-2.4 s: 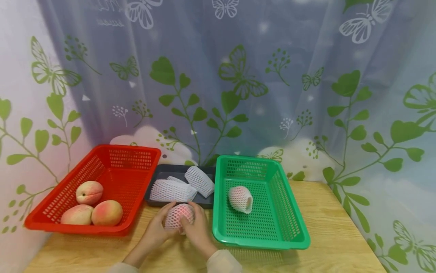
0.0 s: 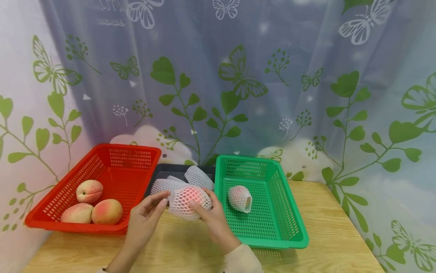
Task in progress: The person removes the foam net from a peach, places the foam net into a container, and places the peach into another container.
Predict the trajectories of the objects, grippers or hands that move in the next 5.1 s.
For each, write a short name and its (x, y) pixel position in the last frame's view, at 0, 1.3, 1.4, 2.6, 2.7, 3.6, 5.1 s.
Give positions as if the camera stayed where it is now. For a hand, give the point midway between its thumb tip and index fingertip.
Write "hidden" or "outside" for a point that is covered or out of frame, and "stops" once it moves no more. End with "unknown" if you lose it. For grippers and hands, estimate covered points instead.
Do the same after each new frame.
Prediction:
pink peach: (190, 201) (193, 203) (193, 204) (184, 212) (183, 212) (167, 208) (104, 185)
white foam net: (189, 202) (195, 204) (195, 204) (195, 209) (194, 209) (190, 208) (188, 173)
left hand: (170, 194) (183, 201) (183, 201) (185, 207) (185, 207) (173, 203) (113, 177)
right hand: (197, 191) (200, 193) (200, 194) (202, 199) (202, 198) (203, 196) (200, 172)

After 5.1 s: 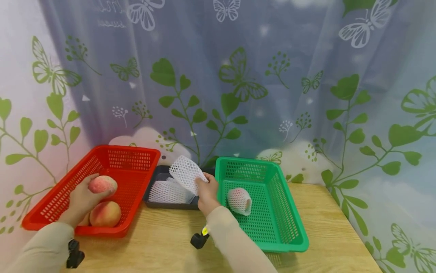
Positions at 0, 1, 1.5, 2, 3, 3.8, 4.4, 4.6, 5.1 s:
pink peach: (103, 187) (113, 193) stops
white foam net: (187, 174) (186, 183) (187, 185) (185, 184) (189, 181) (193, 185) stops
left hand: (112, 179) (124, 188) (123, 189) (122, 189) (121, 183) (146, 176) (178, 189) (188, 195) (209, 211)
right hand: (200, 173) (198, 185) (199, 187) (197, 184) (198, 175) (212, 160) (229, 166) (233, 171) (238, 187)

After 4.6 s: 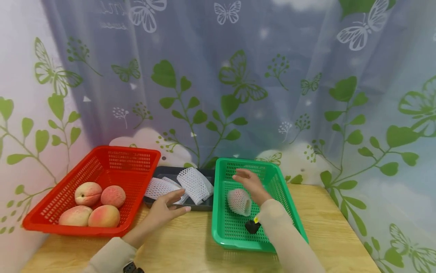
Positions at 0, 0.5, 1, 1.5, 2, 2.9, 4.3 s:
pink peach: (238, 200) (238, 200) (239, 201) (238, 200) (238, 200) (241, 185) (196, 198)
white foam net: (240, 202) (240, 202) (240, 203) (240, 203) (240, 202) (242, 187) (197, 202)
left hand: (189, 195) (209, 211) (215, 215) (215, 216) (215, 216) (211, 213) (183, 199)
right hand: (233, 171) (238, 187) (237, 191) (236, 191) (237, 191) (238, 175) (197, 186)

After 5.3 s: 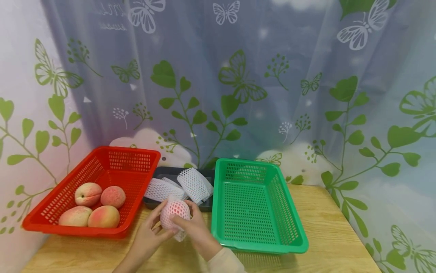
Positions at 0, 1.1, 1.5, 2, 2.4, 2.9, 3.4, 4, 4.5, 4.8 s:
left hand: (175, 210) (179, 213) (180, 212) (179, 211) (179, 211) (179, 211) (177, 211) (178, 208) (176, 201) (167, 197)
right hand: (180, 205) (186, 209) (186, 208) (185, 208) (185, 208) (185, 208) (186, 205) (192, 190) (206, 184) (217, 183)

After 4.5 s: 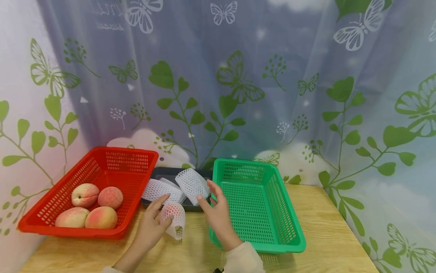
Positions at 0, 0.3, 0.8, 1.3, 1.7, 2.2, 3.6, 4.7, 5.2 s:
left hand: (174, 202) (165, 198) (144, 200) (129, 205) (131, 205) (149, 200) (173, 212) stops
right hand: (204, 185) (215, 183) (229, 187) (238, 191) (236, 191) (222, 190) (180, 208) stops

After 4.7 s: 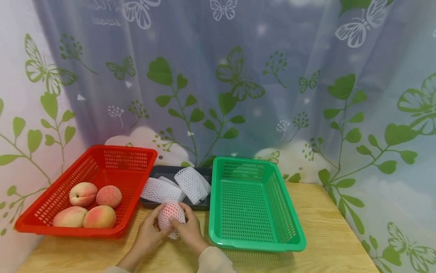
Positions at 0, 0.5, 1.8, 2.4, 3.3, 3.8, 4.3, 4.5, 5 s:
pink peach: (172, 216) (170, 217) (190, 197) (201, 202) (200, 207) (194, 206) (189, 208) (187, 209) (180, 211)
white foam net: (172, 218) (171, 219) (191, 197) (202, 203) (201, 209) (197, 208) (195, 210) (194, 210) (190, 211)
left hand: (173, 211) (171, 212) (179, 205) (172, 197) (184, 205) (181, 205) (184, 203) (183, 204) (177, 205)
right hand: (177, 206) (177, 208) (194, 186) (205, 189) (206, 193) (204, 194) (203, 198) stops

